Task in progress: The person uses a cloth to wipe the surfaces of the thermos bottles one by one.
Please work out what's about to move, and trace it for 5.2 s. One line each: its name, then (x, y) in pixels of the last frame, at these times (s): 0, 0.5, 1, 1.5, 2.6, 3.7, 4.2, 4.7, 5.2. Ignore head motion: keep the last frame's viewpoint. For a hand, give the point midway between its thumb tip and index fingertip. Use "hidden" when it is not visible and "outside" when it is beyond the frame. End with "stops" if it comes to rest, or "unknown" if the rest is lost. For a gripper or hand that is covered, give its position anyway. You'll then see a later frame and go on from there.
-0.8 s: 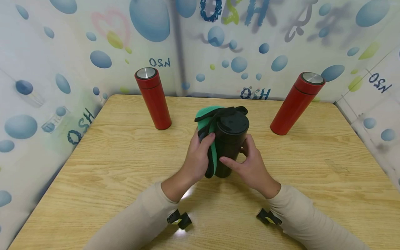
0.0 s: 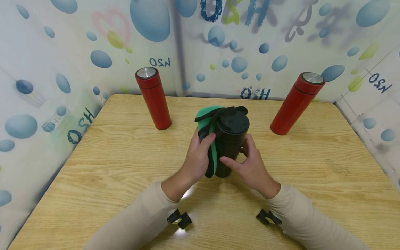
green cloth with black trim: (209, 129) (209, 129) (209, 129) (209, 129) (208, 129) (207, 125) (229, 125) (226, 125) (224, 127)
black thermos bottle: (229, 144) (229, 144) (230, 144) (229, 144) (229, 144) (229, 144) (229, 152) (228, 157) (230, 151)
left hand: (212, 126) (212, 126) (213, 126) (213, 126) (212, 125) (207, 126) (221, 131) (227, 138) (221, 134)
right hand: (225, 144) (225, 144) (225, 144) (225, 144) (225, 144) (225, 144) (223, 145) (222, 152) (221, 147)

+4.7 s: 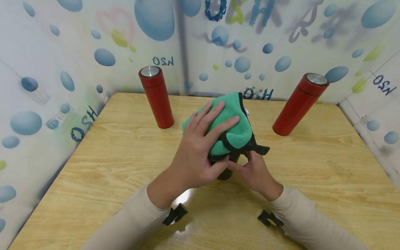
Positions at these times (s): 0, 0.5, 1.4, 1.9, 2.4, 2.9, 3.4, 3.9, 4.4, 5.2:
green cloth with black trim: (229, 125) (228, 127) (213, 136) (215, 144) (215, 140) (211, 136) (212, 136) (213, 136) (213, 137) (173, 139)
black thermos bottle: (231, 157) (232, 151) (238, 142) (252, 138) (254, 134) (263, 117) (267, 109) (271, 104) stops
left hand: (231, 138) (225, 134) (213, 128) (213, 136) (208, 131) (201, 124) (201, 125) (202, 125) (202, 125) (154, 126)
right hand: (224, 152) (224, 147) (231, 143) (243, 143) (246, 136) (259, 116) (264, 107) (267, 103) (267, 102) (228, 118)

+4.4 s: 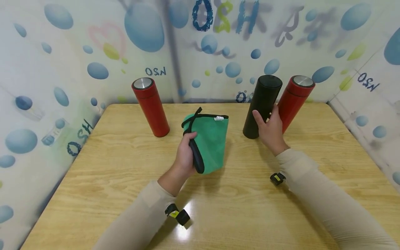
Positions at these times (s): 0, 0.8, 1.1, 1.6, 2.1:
green cloth with black trim: (208, 142) (168, 146) (141, 156) (120, 164) (116, 167)
left hand: (196, 130) (149, 135) (118, 144) (93, 153) (87, 155)
right hand: (257, 105) (220, 123) (183, 118) (156, 108) (148, 108)

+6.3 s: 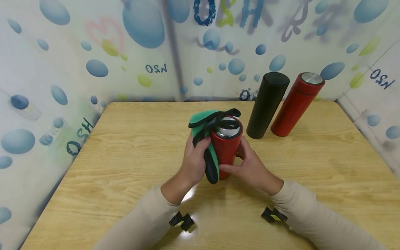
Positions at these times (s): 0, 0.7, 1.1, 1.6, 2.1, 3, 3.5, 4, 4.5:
green cloth with black trim: (206, 136) (204, 134) (206, 135) (204, 135) (205, 135) (202, 133) (207, 137) (200, 131) (205, 135)
left hand: (209, 130) (206, 128) (208, 129) (206, 127) (208, 128) (204, 127) (208, 129) (200, 124) (207, 125)

